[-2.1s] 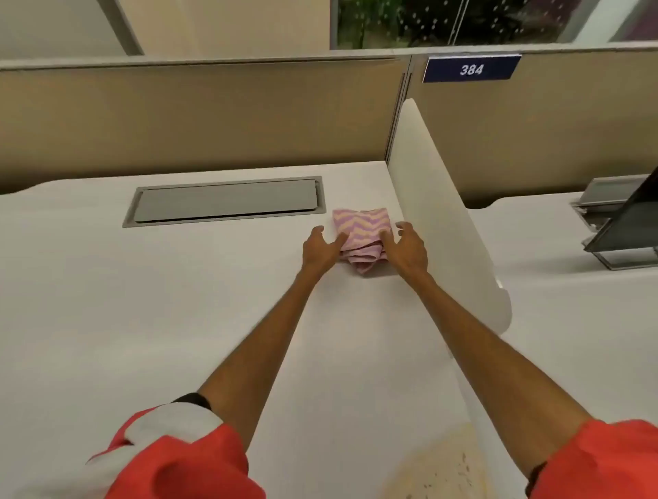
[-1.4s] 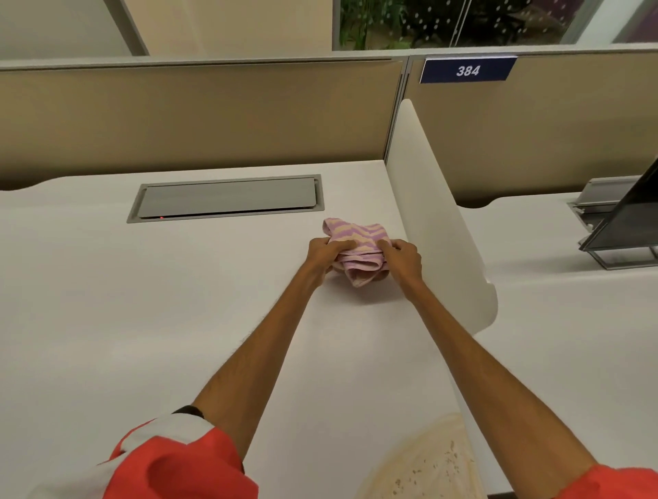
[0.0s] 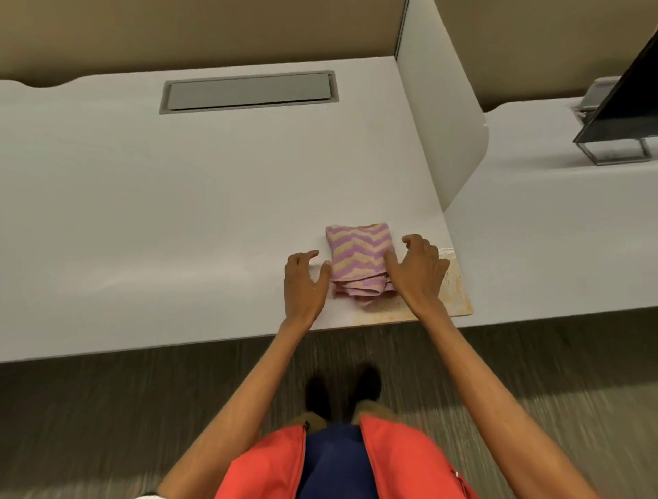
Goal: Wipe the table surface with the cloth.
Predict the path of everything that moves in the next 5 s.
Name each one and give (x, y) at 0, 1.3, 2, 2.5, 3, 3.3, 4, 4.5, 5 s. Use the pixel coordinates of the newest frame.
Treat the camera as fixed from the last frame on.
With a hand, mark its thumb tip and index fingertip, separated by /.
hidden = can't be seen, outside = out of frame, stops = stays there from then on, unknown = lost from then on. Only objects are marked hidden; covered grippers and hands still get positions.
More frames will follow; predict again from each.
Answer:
pink zigzag-striped cloth: (361, 260) (374, 290) (385, 294) (397, 293) (404, 291) (402, 289) (422, 292) (436, 286) (439, 282)
left hand: (327, 264)/(317, 253) (311, 284)/(297, 259) (313, 284)/(300, 259) (313, 284)/(301, 259) (314, 284)/(301, 258) (325, 286)/(318, 260) (357, 285)/(343, 258) (363, 283)/(345, 257) (366, 282)/(345, 256)
right hand: (389, 248)/(404, 241) (354, 296)/(365, 270) (366, 297)/(372, 267) (377, 299)/(381, 269) (382, 298)/(385, 272) (374, 292)/(381, 268) (402, 304)/(398, 275) (414, 301)/(407, 276) (424, 294)/(410, 267)

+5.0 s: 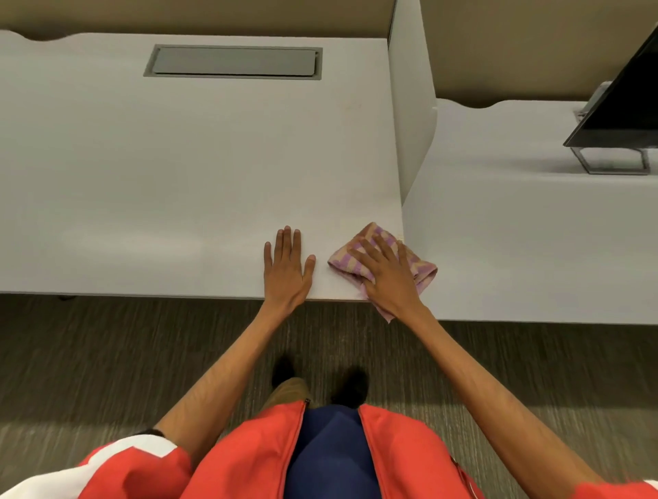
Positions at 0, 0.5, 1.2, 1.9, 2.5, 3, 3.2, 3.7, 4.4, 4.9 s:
pink zigzag-striped cloth: (380, 265) (396, 243) (389, 222) (340, 245) (371, 227) (392, 229) (400, 262) (397, 233) (351, 272) (395, 272)
left hand: (309, 258)/(293, 231) (319, 258)/(296, 233) (309, 257)/(297, 234) (255, 265)/(255, 246) (263, 263)/(254, 247) (310, 261)/(304, 241) (322, 262)/(315, 242) (314, 261)/(304, 238) (270, 265)/(258, 236) (338, 259)/(330, 230)
right hand: (363, 275)/(354, 248) (379, 247)/(375, 221) (375, 233)/(367, 209) (312, 253)/(303, 232) (341, 232)/(347, 213) (374, 236)/(377, 208) (383, 271)/(385, 243) (383, 236)/(376, 216) (331, 285)/(318, 262) (382, 277)/(378, 252)

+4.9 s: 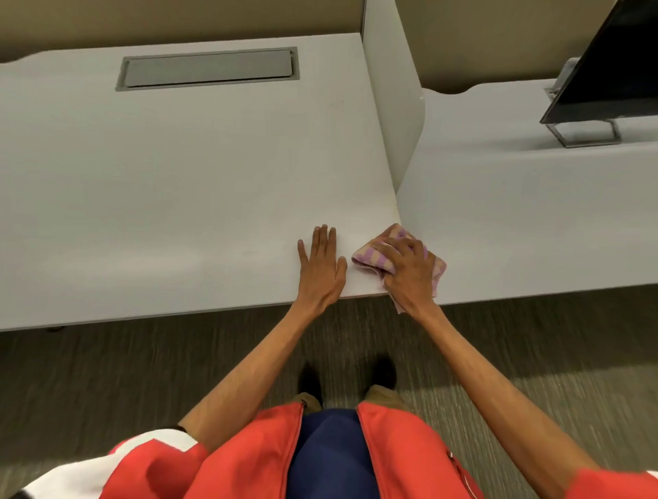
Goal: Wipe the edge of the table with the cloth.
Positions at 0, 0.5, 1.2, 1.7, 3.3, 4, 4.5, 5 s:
pink zigzag-striped cloth: (398, 262) (443, 244) (406, 223) (419, 278) (416, 282) (433, 337) (401, 331) (401, 327)
left hand: (340, 257)/(329, 229) (379, 244)/(376, 216) (384, 243)/(376, 219) (383, 243)/(376, 219) (402, 263)/(396, 237) (403, 265)/(398, 238) (381, 267)/(387, 246) (351, 266)/(371, 251)
right hand: (386, 270)/(379, 245) (445, 233)/(438, 221) (398, 207)/(395, 200) (408, 266)/(405, 254) (409, 271)/(402, 263) (448, 277)/(470, 262) (398, 319)/(396, 311) (408, 319)/(420, 310)

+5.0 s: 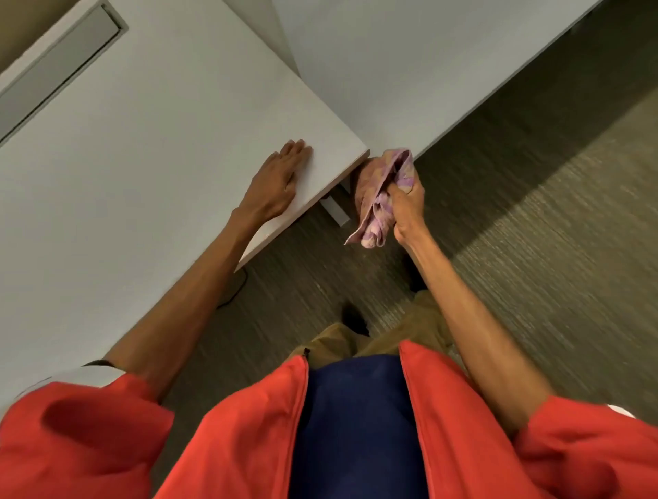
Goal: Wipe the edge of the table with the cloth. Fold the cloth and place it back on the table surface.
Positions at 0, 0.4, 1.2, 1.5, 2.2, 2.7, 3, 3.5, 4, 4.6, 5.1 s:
pink zigzag-striped cloth: (380, 196) (360, 193) (338, 209) (324, 223) (321, 219) (289, 251) (277, 240) (221, 210) (184, 160) (160, 62) (135, 11)
left hand: (294, 169)/(304, 142) (293, 174)/(303, 147) (297, 175)/(305, 149) (295, 175)/(304, 149) (239, 194)/(243, 159) (250, 207)/(254, 194) (265, 210)/(278, 219) (183, 181)/(198, 171) (120, 133)/(147, 123) (98, 30)/(126, 43) (123, 14)/(98, 16)
right hand: (382, 182)/(388, 167) (363, 184)/(370, 168) (347, 201)/(350, 180) (326, 219)/(328, 202) (327, 203)/(330, 188) (291, 230)/(297, 215) (280, 220)/(285, 198) (225, 184)/(237, 144) (172, 130)/(184, 91) (163, 44)/(162, 13) outside

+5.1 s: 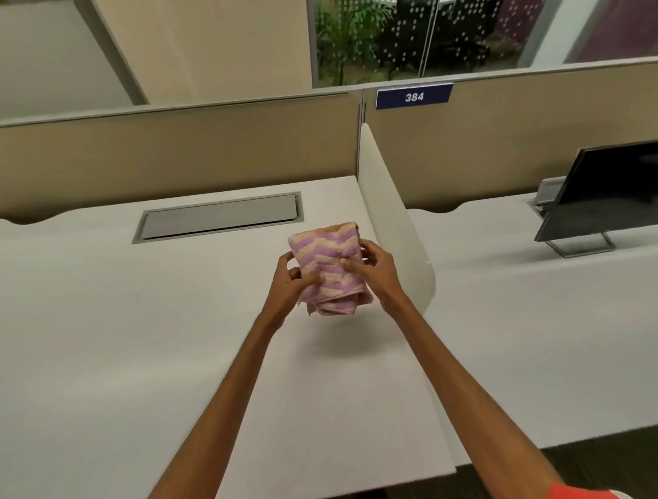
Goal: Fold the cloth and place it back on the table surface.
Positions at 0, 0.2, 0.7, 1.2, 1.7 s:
pink zigzag-striped cloth: (330, 269) (328, 251) (323, 214) (330, 222) (327, 219)
left hand: (323, 275)/(302, 252) (320, 253)/(301, 239) (318, 207)/(303, 208) (326, 221)/(307, 213) (320, 230)/(319, 222)
right hand: (340, 260)/(350, 243) (338, 237)/(351, 225) (333, 197)/(352, 193) (339, 210)/(359, 208) (331, 219)/(332, 216)

